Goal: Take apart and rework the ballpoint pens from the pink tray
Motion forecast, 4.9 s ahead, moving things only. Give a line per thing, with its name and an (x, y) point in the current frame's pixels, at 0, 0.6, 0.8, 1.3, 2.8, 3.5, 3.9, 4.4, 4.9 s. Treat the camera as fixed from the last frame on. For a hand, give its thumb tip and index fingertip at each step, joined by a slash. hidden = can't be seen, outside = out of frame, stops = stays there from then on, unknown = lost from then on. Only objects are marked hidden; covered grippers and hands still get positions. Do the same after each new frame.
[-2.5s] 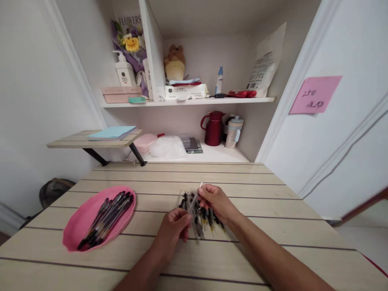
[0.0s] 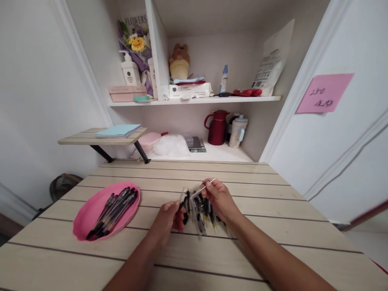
clear pen barrel: (202, 189) (197, 205) hidden hidden hidden hidden hidden hidden hidden
clear and black ballpoint pen: hidden hidden hidden hidden (175, 223) (182, 219) (181, 219) (170, 192) (165, 195)
left hand: (183, 204)/(185, 213) (178, 214)/(181, 210) (143, 199)/(144, 195) (116, 203)/(117, 207) (182, 219)/(179, 214) (185, 216)/(184, 218) (184, 213)/(186, 219) (172, 195)/(171, 197) (167, 190)/(171, 194)
right hand: (206, 184)/(203, 185) (198, 199)/(195, 194) (198, 200)/(194, 199) (200, 197)/(197, 200) (193, 202)/(192, 205) (189, 202)/(193, 207) (189, 202)/(190, 203) (173, 184)/(177, 186) (169, 178)/(168, 178)

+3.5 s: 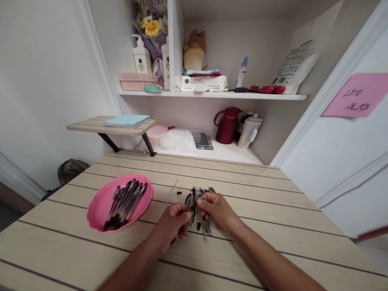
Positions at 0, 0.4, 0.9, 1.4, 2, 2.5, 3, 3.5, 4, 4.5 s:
clear and black ballpoint pen: (189, 216) (188, 216) (177, 188) (172, 190) (171, 201) (167, 199) (172, 200) (171, 200) (167, 196) (173, 187)
black ink refill: hidden hidden hidden hidden (183, 174) (180, 197) (172, 203) stops
left hand: (192, 213)/(190, 216) (191, 211)/(192, 216) (179, 191)/(178, 193) (174, 185)/(178, 189) (175, 198)/(175, 200) (171, 194)/(171, 199) (174, 202)/(174, 205) (175, 198)/(173, 206) (170, 198)/(171, 201) (175, 195)/(174, 197)
right hand: (197, 199)/(200, 205) (198, 200)/(198, 201) (182, 179)/(185, 182) (178, 173)/(176, 173) (190, 159)/(191, 162) (176, 188)/(178, 189) (180, 191)/(178, 191) (178, 193)/(175, 192) (174, 184)/(176, 188) (178, 174)/(179, 176)

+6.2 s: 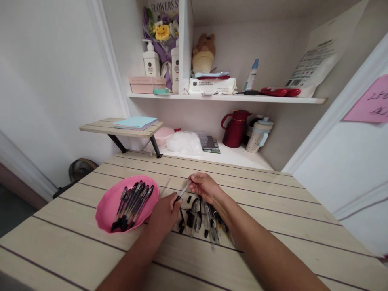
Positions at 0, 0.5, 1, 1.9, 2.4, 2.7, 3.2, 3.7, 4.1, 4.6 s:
clear and black ballpoint pen: (184, 190) (190, 187) (181, 199) (181, 201) (181, 201) hidden hidden hidden hidden hidden
clear and black ballpoint pen: hidden hidden hidden hidden (161, 185) (197, 208) (177, 209) (174, 207) (179, 209) (181, 217)
left hand: (181, 201)/(178, 210) (182, 203)/(183, 218) (175, 212)/(175, 210) (137, 201)/(134, 198) (156, 198)/(156, 198) (196, 218)/(198, 217) (181, 209)/(180, 203) (178, 207)/(177, 202) (183, 208)/(181, 205) (184, 208)/(186, 211)
right hand: (190, 177)/(190, 179) (195, 175)/(194, 178) (180, 194)/(184, 191) (208, 191)/(204, 194) (204, 189)/(203, 192) (202, 187)/(200, 193) (193, 191)/(194, 194) (182, 192)/(183, 193) (182, 187)/(185, 195) (188, 187)/(189, 193)

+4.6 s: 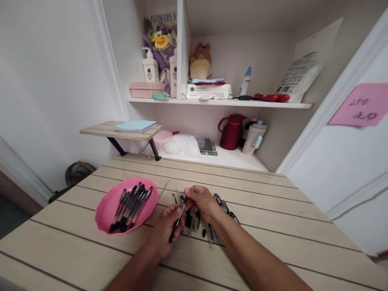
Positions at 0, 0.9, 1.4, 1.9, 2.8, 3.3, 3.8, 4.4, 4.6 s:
clear and black ballpoint pen: (179, 217) (183, 207) (177, 216) (174, 215) (173, 213) (175, 210) (187, 203) (193, 199) (193, 198)
ink refill with black grip: hidden (192, 190) (213, 179) (189, 205) (188, 205) hidden hidden hidden hidden
left hand: (182, 208)/(185, 211) (182, 211)/(187, 213) (181, 209)/(186, 213) (178, 207)/(182, 207) (179, 206)/(180, 207) (179, 208)/(178, 204) (184, 211)/(182, 209) (183, 208)/(183, 211) (185, 213)/(180, 212)
right hand: (186, 188)/(187, 194) (196, 185)/(193, 185) (222, 170)/(223, 170) (187, 196)/(191, 201) (187, 190)/(191, 190) (193, 184)/(193, 190) (192, 187)/(193, 191) (202, 185)/(201, 189) (202, 185)/(200, 189)

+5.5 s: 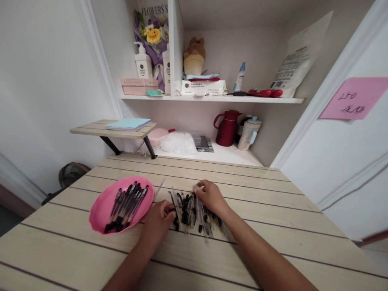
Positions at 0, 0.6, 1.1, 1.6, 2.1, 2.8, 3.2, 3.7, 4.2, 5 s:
clear and black ballpoint pen: hidden hidden hidden hidden hidden (120, 181) (186, 201) (184, 209) stops
left hand: (174, 213)/(175, 210) (172, 219)/(176, 213) (169, 217)/(174, 210) (154, 197)/(155, 199) (120, 204)/(119, 203) (126, 193)/(122, 186) (189, 209)/(185, 203) (188, 206)/(188, 209) (190, 208)/(186, 207) (187, 205)/(188, 209)
right hand: (196, 190)/(197, 187) (193, 193)/(192, 194) (199, 188)/(197, 192) (201, 186)/(200, 191) (199, 188)/(199, 193) (197, 185)/(199, 191) (191, 182)/(190, 187) (192, 185)/(190, 183) (187, 191)/(190, 192) (189, 191)/(187, 192)

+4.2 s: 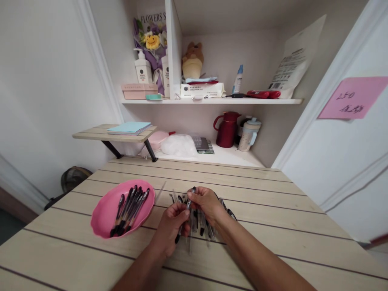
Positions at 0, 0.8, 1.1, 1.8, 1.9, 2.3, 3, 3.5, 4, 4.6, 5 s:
clear and black ballpoint pen: (185, 213) (185, 213) (185, 214) (183, 210) (184, 212) (185, 213) (184, 212) (192, 206) (197, 224) (190, 217) (191, 219)
clear and black pen cap: hidden hidden hidden hidden hidden hidden hidden (196, 194) (216, 174) (229, 200) (232, 206)
left hand: (191, 211)/(187, 210) (187, 208)/(189, 212) (188, 208)/(191, 212) (185, 207)/(191, 213) (186, 207)/(191, 213) (187, 208)/(192, 214) (188, 209)/(191, 219) (194, 212)/(194, 224) (199, 221)/(206, 222) (194, 213)/(198, 211) (193, 213)/(199, 211)
right hand: (188, 194)/(191, 195) (190, 194)/(188, 195) (187, 196)/(189, 194) (189, 194)/(187, 194) (187, 195)/(188, 194) (188, 195)/(189, 192) (189, 194)/(187, 187) (196, 185)/(191, 187) (218, 169)/(217, 175) (235, 203)/(230, 203) (236, 201)/(230, 203)

